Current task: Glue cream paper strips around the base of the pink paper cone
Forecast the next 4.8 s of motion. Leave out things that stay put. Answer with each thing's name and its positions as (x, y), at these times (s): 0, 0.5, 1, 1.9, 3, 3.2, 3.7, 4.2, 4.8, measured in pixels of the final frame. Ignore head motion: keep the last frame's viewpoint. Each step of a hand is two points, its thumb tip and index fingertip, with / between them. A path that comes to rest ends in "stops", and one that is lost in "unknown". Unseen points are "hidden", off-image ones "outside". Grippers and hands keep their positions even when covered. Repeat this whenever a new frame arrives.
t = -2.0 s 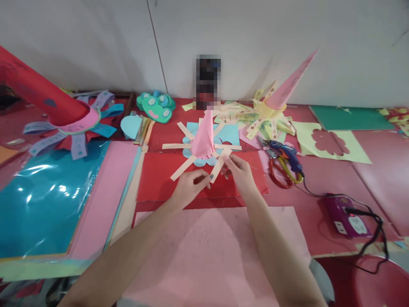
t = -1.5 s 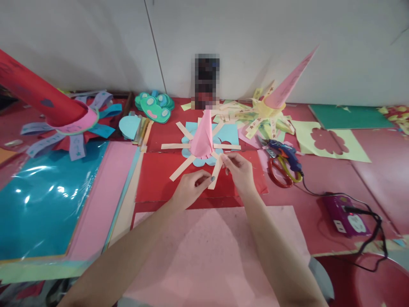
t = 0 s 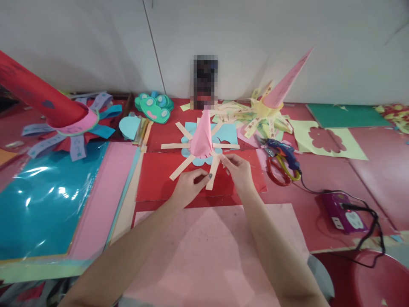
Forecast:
left hand: (209, 176)/(208, 182) (209, 176)/(208, 182) (209, 176)/(208, 183) (200, 171)/(201, 166) (203, 173)/(203, 164) (202, 173)/(203, 164) (203, 173)/(203, 164) (203, 173)/(203, 165) (205, 177)/(207, 164)
right hand: (221, 154)/(219, 160) (221, 154)/(220, 159) (220, 155)/(219, 158) (209, 157)/(209, 160) (207, 155)/(207, 160) (208, 155)/(208, 160) (208, 156)/(209, 158) (213, 156)/(212, 159) (208, 156)/(210, 158)

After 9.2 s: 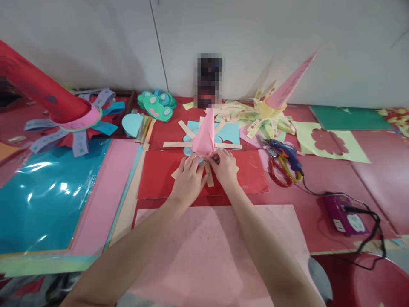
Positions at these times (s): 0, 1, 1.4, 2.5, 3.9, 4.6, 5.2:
left hand: (205, 172)/(205, 162) (206, 174)/(205, 161) (205, 174)/(203, 161) (204, 174)/(204, 161) (202, 171)/(203, 175) (203, 171)/(197, 182) (209, 174)/(201, 185)
right hand: (209, 155)/(212, 160) (208, 155)/(211, 159) (208, 156)/(210, 160) (209, 157)/(210, 159) (219, 156)/(214, 160) (217, 153)/(212, 158) (214, 154)/(211, 159)

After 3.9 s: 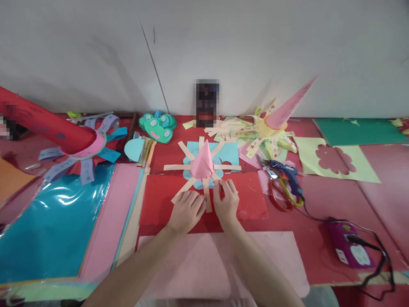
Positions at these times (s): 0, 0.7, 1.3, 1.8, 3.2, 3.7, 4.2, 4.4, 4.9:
blue hot glue gun: (286, 175) (286, 175) (286, 175) (286, 175) (292, 163) (236, 168) (233, 174) (236, 173) (237, 173)
left hand: (202, 199)/(204, 201) (203, 199)/(197, 209) (209, 203)/(201, 211) (204, 197)/(198, 206) unknown
right hand: (218, 182)/(214, 185) (216, 180)/(212, 183) (214, 180)/(211, 183) (225, 179)/(220, 182) (297, 183)/(299, 172) (242, 182)/(242, 170) (242, 187)/(240, 176) stops

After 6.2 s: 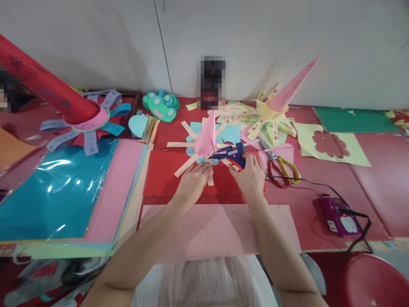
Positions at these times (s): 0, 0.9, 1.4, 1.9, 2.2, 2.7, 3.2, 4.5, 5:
blue hot glue gun: (232, 153) (230, 153) (231, 152) (232, 152) (231, 153) (280, 147) (274, 150) (276, 153) (276, 153)
right hand: (230, 160)/(239, 156) (237, 162)/(237, 154) (237, 162)/(237, 154) (238, 161)/(238, 153) (237, 159)/(236, 152) (271, 148)/(274, 153) (285, 150)/(284, 157) (216, 166)/(209, 157) (215, 166)/(211, 155)

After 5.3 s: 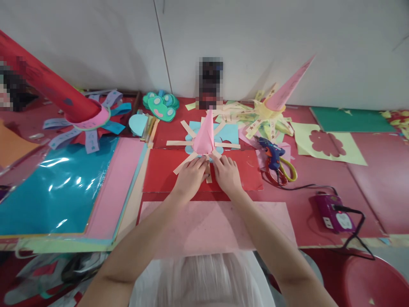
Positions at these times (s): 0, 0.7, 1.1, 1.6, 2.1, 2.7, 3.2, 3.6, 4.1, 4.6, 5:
cream paper strip: (209, 173) (209, 173) (209, 173) (209, 173) (209, 173) (209, 173) (209, 173) (203, 164) (212, 171) (209, 169) (209, 169)
pink paper cone on blue flower base: (204, 137) (204, 137) (204, 137) (204, 137) (204, 137) (204, 137) (205, 136) (203, 120) (208, 138) (208, 137) (209, 133)
left hand: (206, 172)/(209, 162) (205, 172)/(209, 163) (205, 171)/(209, 164) (205, 172)/(209, 165) (205, 174)/(209, 163) (190, 144)/(193, 141) (209, 109)/(206, 113) (201, 81)/(197, 85) (213, 115)/(215, 114) (196, 146)/(193, 133) (209, 148)/(199, 122)
right hand: (215, 164)/(209, 155) (215, 164)/(207, 157) (215, 164)/(207, 156) (216, 164)/(209, 156) (218, 164)/(210, 158) (246, 152)/(242, 146) (273, 149)/(271, 143) (278, 150)/(275, 144) (277, 150)/(277, 152) (269, 151)/(271, 155) (274, 151)/(272, 154)

